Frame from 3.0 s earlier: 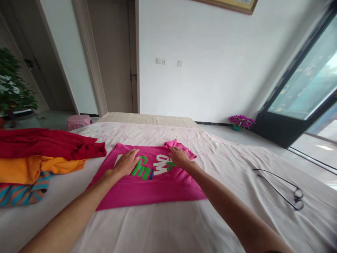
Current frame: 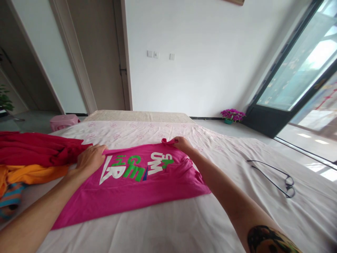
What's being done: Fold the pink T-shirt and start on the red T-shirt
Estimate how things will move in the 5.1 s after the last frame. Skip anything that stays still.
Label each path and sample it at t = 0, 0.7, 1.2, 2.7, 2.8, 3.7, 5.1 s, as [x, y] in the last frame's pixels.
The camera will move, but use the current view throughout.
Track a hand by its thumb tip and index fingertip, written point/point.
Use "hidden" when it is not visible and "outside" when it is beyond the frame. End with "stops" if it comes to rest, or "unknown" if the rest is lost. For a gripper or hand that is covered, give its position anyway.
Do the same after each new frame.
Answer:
pink T-shirt: [138, 179] [140, 185] [139, 185] [141, 186] [141, 185] stops
left hand: [103, 154]/[106, 152] [91, 167]/[94, 164] [89, 177]/[93, 175] [99, 179]/[100, 184] unknown
right hand: [174, 145]/[172, 143] [188, 162]/[182, 162] [189, 174]/[181, 172] [180, 178]/[179, 179] [179, 164]/[178, 168] [176, 162]/[175, 153] [170, 173]/[169, 161]

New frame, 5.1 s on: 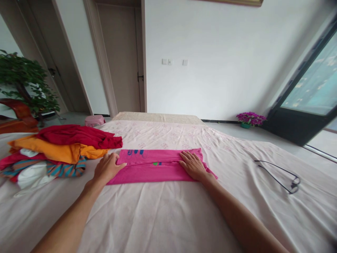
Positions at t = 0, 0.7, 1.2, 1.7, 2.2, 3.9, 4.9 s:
pink T-shirt: [157, 166] [157, 166] [157, 166] [159, 166] [159, 166] [163, 166] [178, 167]
left hand: [125, 162]/[118, 158] [118, 163]/[121, 162] [115, 164]/[119, 165] [141, 155]/[141, 149] [136, 159]/[135, 151] [141, 153]/[138, 151] [174, 154]/[173, 152]
right hand: [180, 162]/[180, 154] [180, 162]/[180, 154] [180, 162]/[180, 153] [184, 157]/[184, 150] [193, 158]/[194, 150] [182, 161]/[181, 155] [183, 161]/[182, 155]

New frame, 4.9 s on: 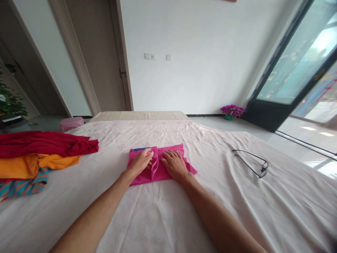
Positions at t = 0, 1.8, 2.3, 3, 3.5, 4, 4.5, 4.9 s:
pink T-shirt: [158, 166] hidden [130, 169] stops
right hand: [162, 159]/[162, 153] [181, 149]/[179, 150] [179, 155]/[179, 150] [179, 155]/[178, 150] [179, 155]/[178, 150] [179, 154]/[178, 150] [135, 178]/[134, 161] [132, 184]/[130, 169]

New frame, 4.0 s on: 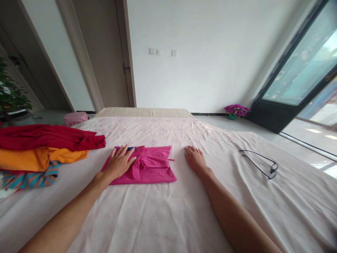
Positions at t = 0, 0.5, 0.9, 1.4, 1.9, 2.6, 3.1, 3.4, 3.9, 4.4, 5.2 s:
pink T-shirt: [138, 166] [138, 166] [138, 166] [136, 165] [134, 164] [157, 162] [158, 163] [158, 164] [158, 164] [156, 163] [149, 158]
left hand: [134, 158]/[134, 149] [132, 160]/[131, 150] [139, 172]/[143, 158] [118, 158]/[117, 151] [118, 153]/[119, 152] [168, 154]/[163, 144] [165, 169]/[165, 157] [170, 178]/[172, 163] [167, 196]/[175, 179] [150, 170]/[154, 173] [132, 175]/[137, 175]
right hand: [187, 153]/[185, 148] [145, 176]/[144, 158] [142, 181]/[139, 166] [138, 180]/[136, 163] [145, 162]/[141, 157] [163, 142]/[160, 146] unknown

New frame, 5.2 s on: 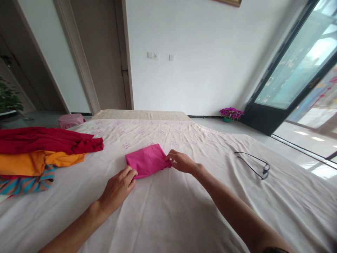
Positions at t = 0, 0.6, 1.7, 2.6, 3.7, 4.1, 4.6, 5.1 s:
pink T-shirt: [148, 161] [147, 162] [148, 160] [144, 171] [139, 161] [155, 157] [191, 135] [192, 137]
left hand: [132, 178]/[137, 178] [126, 180]/[130, 181] [152, 171]/[156, 160] [144, 162]/[146, 155] [136, 155]/[133, 148] [143, 153]/[139, 148] [135, 158]/[133, 149] [134, 158]/[133, 150]
right hand: [174, 164]/[166, 163] [171, 168]/[166, 168] [171, 158]/[169, 153] [163, 164]/[166, 154] [149, 156]/[148, 151] [161, 152]/[161, 145] [193, 134]/[196, 132] [192, 137]/[194, 135]

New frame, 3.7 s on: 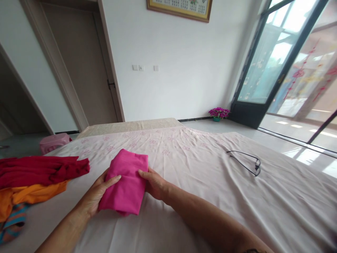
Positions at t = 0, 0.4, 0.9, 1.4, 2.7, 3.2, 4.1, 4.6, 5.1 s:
pink T-shirt: [126, 181] [145, 173] [182, 141] [183, 143] stops
left hand: [123, 175]/[121, 165] [132, 170]/[128, 165] [125, 176]/[123, 166] [124, 176]/[123, 166] [126, 178]/[128, 174] [126, 178]/[128, 175] [126, 178]/[129, 175] [125, 178]/[129, 174] [80, 171]/[87, 163]
right hand: [138, 173]/[137, 166] [151, 165]/[151, 157] [184, 140]/[187, 137] [183, 143]/[185, 141] [178, 136]/[179, 136] [174, 146]/[177, 139] [175, 146]/[174, 140] [182, 147]/[183, 141] [174, 162]/[174, 153]

